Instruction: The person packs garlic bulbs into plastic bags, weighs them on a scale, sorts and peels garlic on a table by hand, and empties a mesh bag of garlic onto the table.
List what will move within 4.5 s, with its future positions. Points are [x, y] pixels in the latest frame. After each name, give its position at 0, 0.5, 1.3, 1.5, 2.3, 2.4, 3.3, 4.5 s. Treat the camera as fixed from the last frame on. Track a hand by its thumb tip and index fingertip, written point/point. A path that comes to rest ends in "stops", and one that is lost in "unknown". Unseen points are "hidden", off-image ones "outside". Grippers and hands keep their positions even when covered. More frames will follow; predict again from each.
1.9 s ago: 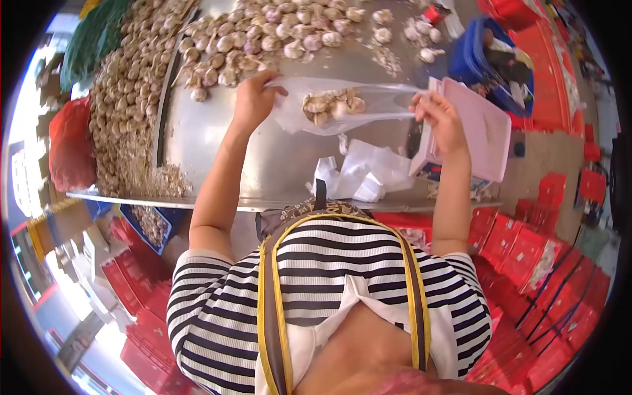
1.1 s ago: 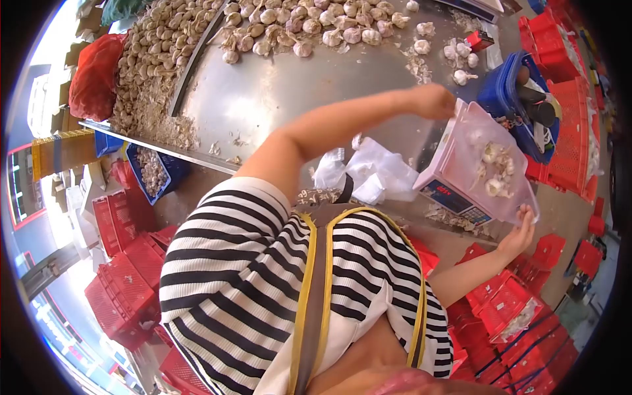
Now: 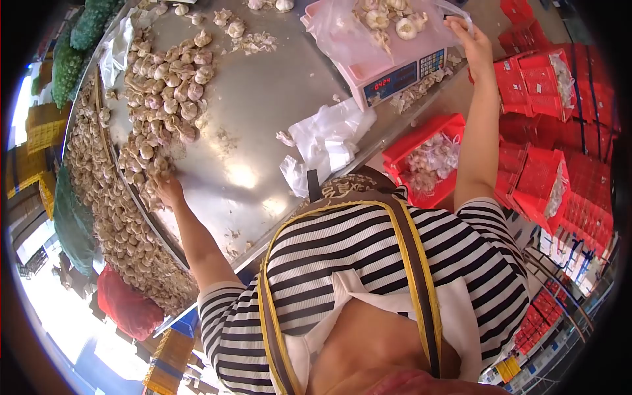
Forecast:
clear plastic bag: [387, 22] [389, 22] [386, 23] [389, 23] [398, 16] [392, 16] [387, 43] [249, 180]
left hand: [171, 173]/[158, 172] [167, 187]/[161, 192] [148, 150]/[142, 146] [158, 146]/[153, 141] [372, 16]/outside [362, 10]/outside [196, 33]/outside [251, 235]/[256, 231]
right hand: [455, 25]/[449, 20] [452, 19]/[446, 12] [443, 20]/[440, 15] [446, 23]/[444, 19] [452, 15]/[447, 8] [452, 17]/[447, 10] outside [267, 117]/[260, 119]

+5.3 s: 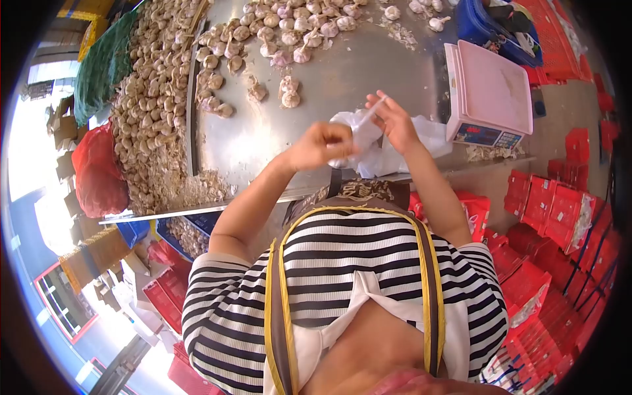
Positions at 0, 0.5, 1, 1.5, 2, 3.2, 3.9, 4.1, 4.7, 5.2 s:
clear plastic bag: [357, 136] [475, 170] hidden hidden hidden hidden hidden hidden hidden hidden
clear plastic bag: hidden hidden [403, 145] [397, 148] [410, 161] [328, 130] [303, 138] [288, 149] [239, 128] [287, 54]
left hand: [358, 152]/[344, 157] [404, 138]/[409, 131] [388, 149]/[389, 145] [379, 134]/[371, 126] [394, 155]/[389, 157] [303, 99]/[306, 103] [244, 121]/[247, 121] [263, 131]/[260, 128] [199, 124]/[209, 118] [257, 20]/[268, 24]
right hand: [384, 104]/[377, 97] [488, 199]/[491, 192] [400, 123]/[407, 130] [376, 148]/[377, 151] [365, 159]/[364, 159] [365, 128]/[360, 132] [358, 137]/[356, 137] [329, 130]/[323, 127] [287, 101]/[280, 98] [344, 35]/[339, 32]

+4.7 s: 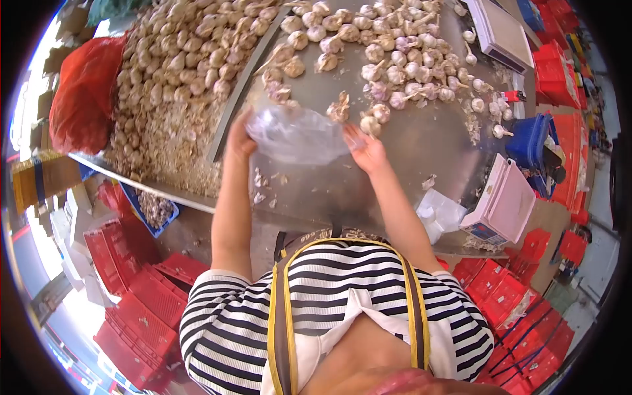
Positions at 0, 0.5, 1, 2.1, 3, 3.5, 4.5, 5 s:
clear plastic bag: [298, 135] [384, 87] [407, 70] [542, 220] [526, 232] [528, 233] [529, 236] [547, 246]
garlic bulb with long stem: hidden hidden hidden hidden [466, 124] [482, 169] [531, 232] hidden
left hand: [252, 106]/[267, 105] [383, 36]/[382, 43] [395, 45]/[397, 46] [542, 184]/[544, 185] [468, 137]/[468, 117] [483, 182]/[481, 165] [536, 219]/[545, 194] [548, 205]/[555, 203]
right hand: [361, 135]/[351, 124] [440, 104]/[435, 96] [466, 68]/[459, 68] [561, 260]/[562, 250] [539, 254]/[539, 248] [537, 253]/[536, 249] [534, 254]/[534, 249] [564, 263]/[565, 253]

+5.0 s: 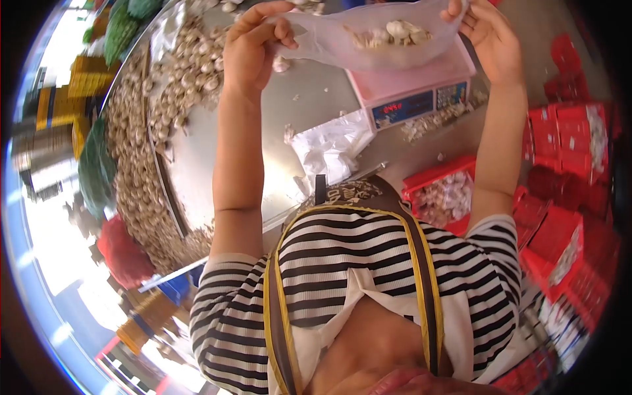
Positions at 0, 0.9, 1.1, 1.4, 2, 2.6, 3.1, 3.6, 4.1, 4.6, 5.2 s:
clear plastic bag: [385, 37] [261, 158] [247, 163] [247, 156] [273, 163] [390, 168] hidden hidden hidden hidden hidden
clear plastic bag: hidden hidden hidden hidden hidden hidden hidden [325, 154] [287, 153] [235, 146] [222, 160]
left hand: [276, 31]/[291, 9] [244, 175]/[250, 174] [236, 190]/[239, 191] [222, 183]/[241, 180] [259, 195]/[245, 197] [280, 196]/[291, 177] [293, 208]/[301, 197] [264, 196]/[268, 185] [273, 158]/[279, 149] [209, 151]/[219, 146] [215, 184]/[219, 180]
right hand: [480, 3]/outside [292, 103]/[286, 103] [270, 112]/[261, 115] [273, 116]/[258, 107] [299, 113]/[294, 109] [418, 188]/[419, 182] [351, 153]/[356, 148] [335, 143]/[334, 139] [310, 167]/[307, 141] [263, 167]/[255, 160] [218, 165]/[229, 159]

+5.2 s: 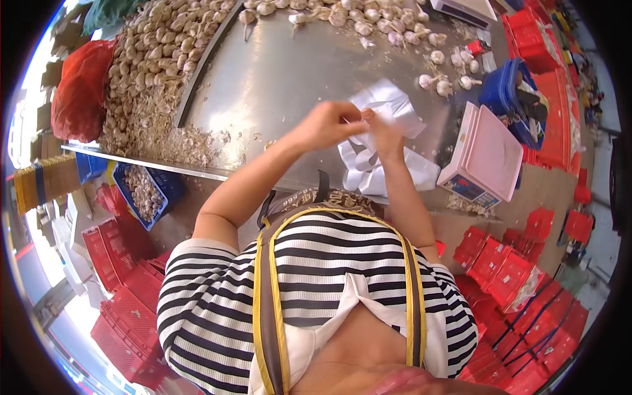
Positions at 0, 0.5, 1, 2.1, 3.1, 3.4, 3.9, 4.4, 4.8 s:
clear plastic bag: [383, 114] [308, 113] [249, 85] [333, 9] [439, 65] [521, 130] [506, 144] [513, 146] [532, 157]
handful of garlic bulbs: hidden hidden hidden hidden hidden hidden hidden [397, 46] [473, 99]
left hand: [365, 128]/[360, 125] [279, 78]/[281, 80] [217, 67]/[225, 69] outside [400, 12]/[404, 16] [504, 92]/[507, 94] [416, 53]/[406, 21] [399, 64]/[396, 44] [485, 99]/[474, 91]
right hand: [368, 110]/[369, 113] [358, 118]/[362, 112] [314, 83]/[310, 73] outside [515, 95]/[508, 87] [558, 198]/[558, 187] [537, 198]/[535, 190] [538, 180]/[538, 175] [540, 192]/[538, 184]

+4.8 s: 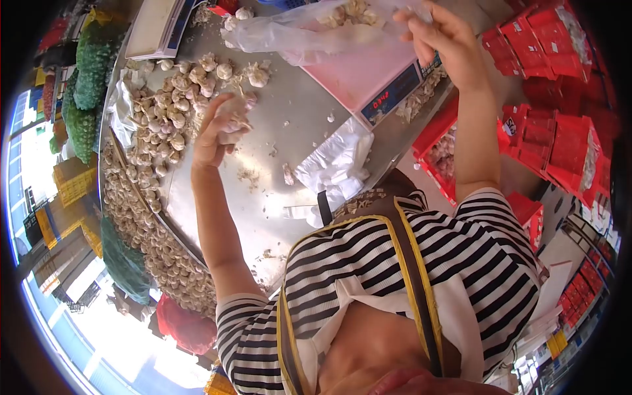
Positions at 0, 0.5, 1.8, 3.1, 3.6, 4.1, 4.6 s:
clear plastic bag: [331, 28] [347, 18] [326, 63] [266, 233] [264, 243] [270, 248] hidden
handful of garlic bulbs: [233, 118] [391, 35] hidden hidden hidden hidden hidden
left hand: [227, 113]/[232, 95] [389, 11]/[400, 22] [181, 114]/[181, 95] [277, 279]/[277, 279] [256, 261]/[264, 259] [251, 270]/[258, 272] [291, 275]/[291, 264]
right hand: [417, 25]/[401, 17] [453, 52]/[429, 35] outside [267, 170]/[262, 169] [270, 202]/[267, 208] [280, 237]/[273, 224] [441, 215]/[443, 208]

